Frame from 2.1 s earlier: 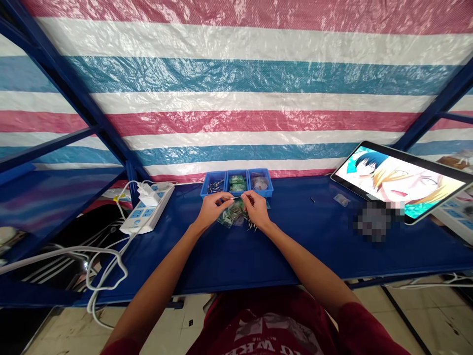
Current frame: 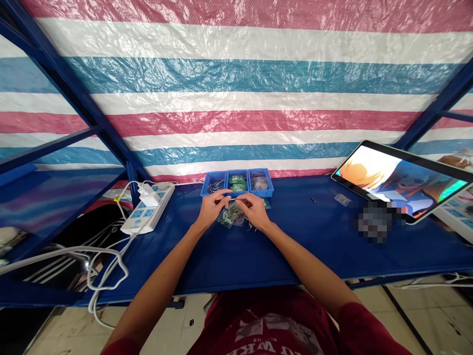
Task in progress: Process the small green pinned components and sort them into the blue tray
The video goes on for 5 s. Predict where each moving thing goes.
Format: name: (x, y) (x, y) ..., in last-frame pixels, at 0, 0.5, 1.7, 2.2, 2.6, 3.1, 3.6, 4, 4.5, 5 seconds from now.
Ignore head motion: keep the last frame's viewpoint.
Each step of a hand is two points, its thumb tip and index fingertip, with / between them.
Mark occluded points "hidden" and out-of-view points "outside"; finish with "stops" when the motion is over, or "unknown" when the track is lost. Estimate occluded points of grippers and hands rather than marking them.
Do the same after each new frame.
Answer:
small thin pinned component: hidden hidden hidden hidden hidden (244, 201) (238, 199) stops
left hand: (231, 197)/(233, 193) (232, 198)/(232, 200) (234, 222)/(229, 218) (235, 219)/(229, 217) (235, 219)/(230, 217) (235, 209)/(232, 211) (236, 203)/(234, 206) (231, 201)/(229, 207) (231, 198)/(230, 202) (231, 198)/(230, 196)
right hand: (237, 201)/(236, 202) (239, 199)/(238, 201) (246, 222)/(247, 220) (245, 218)/(246, 218) (244, 216)/(244, 217) (244, 203)/(245, 203) (241, 196)/(242, 199) (238, 199)/(239, 200) stops

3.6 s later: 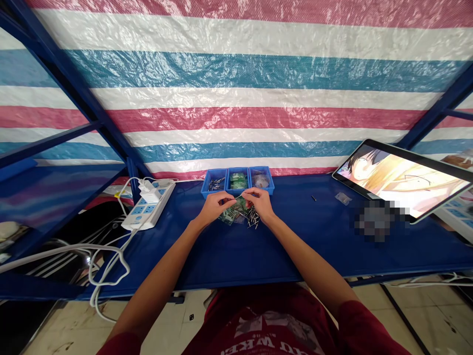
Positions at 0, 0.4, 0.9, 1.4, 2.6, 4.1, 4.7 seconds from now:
left hand: (236, 201)/(235, 203) (232, 198)/(230, 204) (231, 196)/(231, 199) (232, 195)/(230, 194) (236, 195)/(234, 193) (232, 195)/(231, 202) (235, 198)/(234, 199)

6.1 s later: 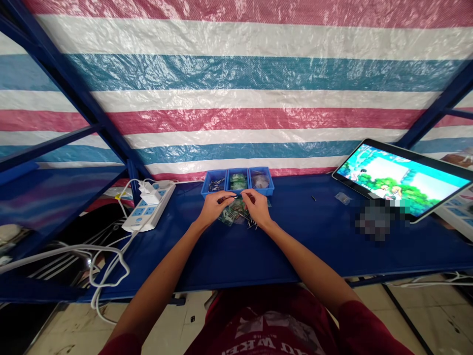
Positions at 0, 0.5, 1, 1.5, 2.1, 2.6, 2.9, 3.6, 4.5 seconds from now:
left hand: (234, 198)/(236, 197) (232, 196)/(234, 192) (232, 196)/(231, 201) (232, 195)/(232, 200) (229, 193)/(233, 193) (232, 196)/(232, 194) (234, 199)/(233, 196) (232, 202)/(231, 202) (238, 214)/(232, 214)
right hand: (243, 194)/(240, 196) (235, 202)/(234, 203) (240, 195)/(239, 199) (240, 196)/(239, 200) (244, 193)/(239, 196) (237, 200)/(235, 202) (241, 195)/(240, 201) (248, 218)/(251, 216) (250, 229)/(251, 217)

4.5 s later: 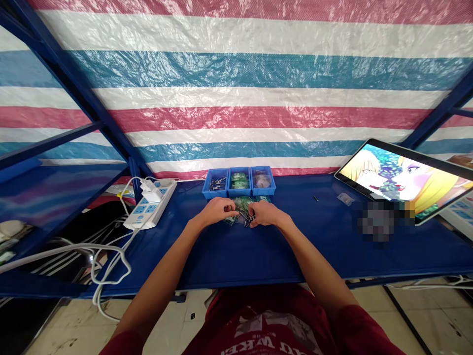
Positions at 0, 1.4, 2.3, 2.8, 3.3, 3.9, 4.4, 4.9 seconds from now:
left hand: (240, 213)/(233, 213) (239, 210)/(233, 213) (232, 197)/(234, 200) (233, 199)/(234, 202) (233, 199)/(234, 202) (233, 200)/(235, 202) (238, 202)/(238, 205) (234, 198)/(234, 200)
right hand: (251, 228)/(252, 217) (251, 210)/(253, 211) (251, 196)/(249, 198) (248, 222)/(245, 215) (250, 215)/(245, 215) (248, 213)/(244, 213) (245, 204)/(242, 203) (241, 198)/(239, 199)

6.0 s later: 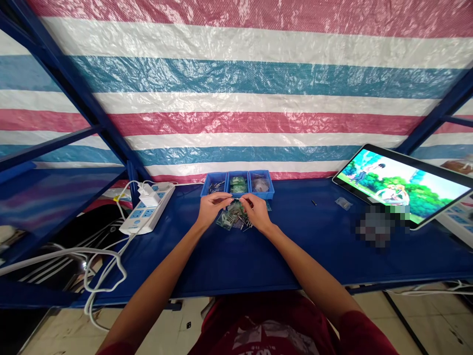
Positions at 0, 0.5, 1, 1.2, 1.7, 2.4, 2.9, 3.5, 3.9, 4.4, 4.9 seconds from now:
right hand: (241, 199)/(239, 203) (239, 201)/(237, 206) (246, 191)/(242, 191) (241, 200)/(238, 200) (242, 200)/(240, 203) (245, 197)/(241, 197) (237, 205)/(235, 207) (239, 202)/(237, 201) (241, 199)/(239, 203) (244, 197)/(240, 203) (237, 204)/(235, 203)

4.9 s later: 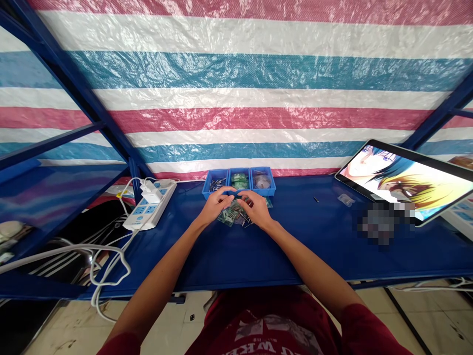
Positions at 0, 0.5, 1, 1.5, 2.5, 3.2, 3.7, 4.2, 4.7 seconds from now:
small thin pinned component: (236, 198) (238, 196) (209, 179) hidden hidden hidden hidden hidden hidden
small clear bag with green component: (226, 218) (226, 218) (226, 218) (226, 218) (227, 203) (240, 192) stops
left hand: (235, 197)/(236, 192) (234, 196)/(233, 200) (211, 173)/(212, 183) (233, 207)/(231, 205) (230, 203)/(227, 201) (236, 191)/(233, 186) (238, 198)/(239, 196) (237, 196)/(233, 204) (236, 195)/(235, 198)
right hand: (238, 200)/(236, 200) (243, 195)/(241, 200) (244, 193)/(242, 203) (245, 193)/(245, 203) (244, 195)/(243, 202) (247, 193)/(243, 187) (245, 195)/(241, 194) (242, 196)/(240, 201) (245, 194)/(243, 199)

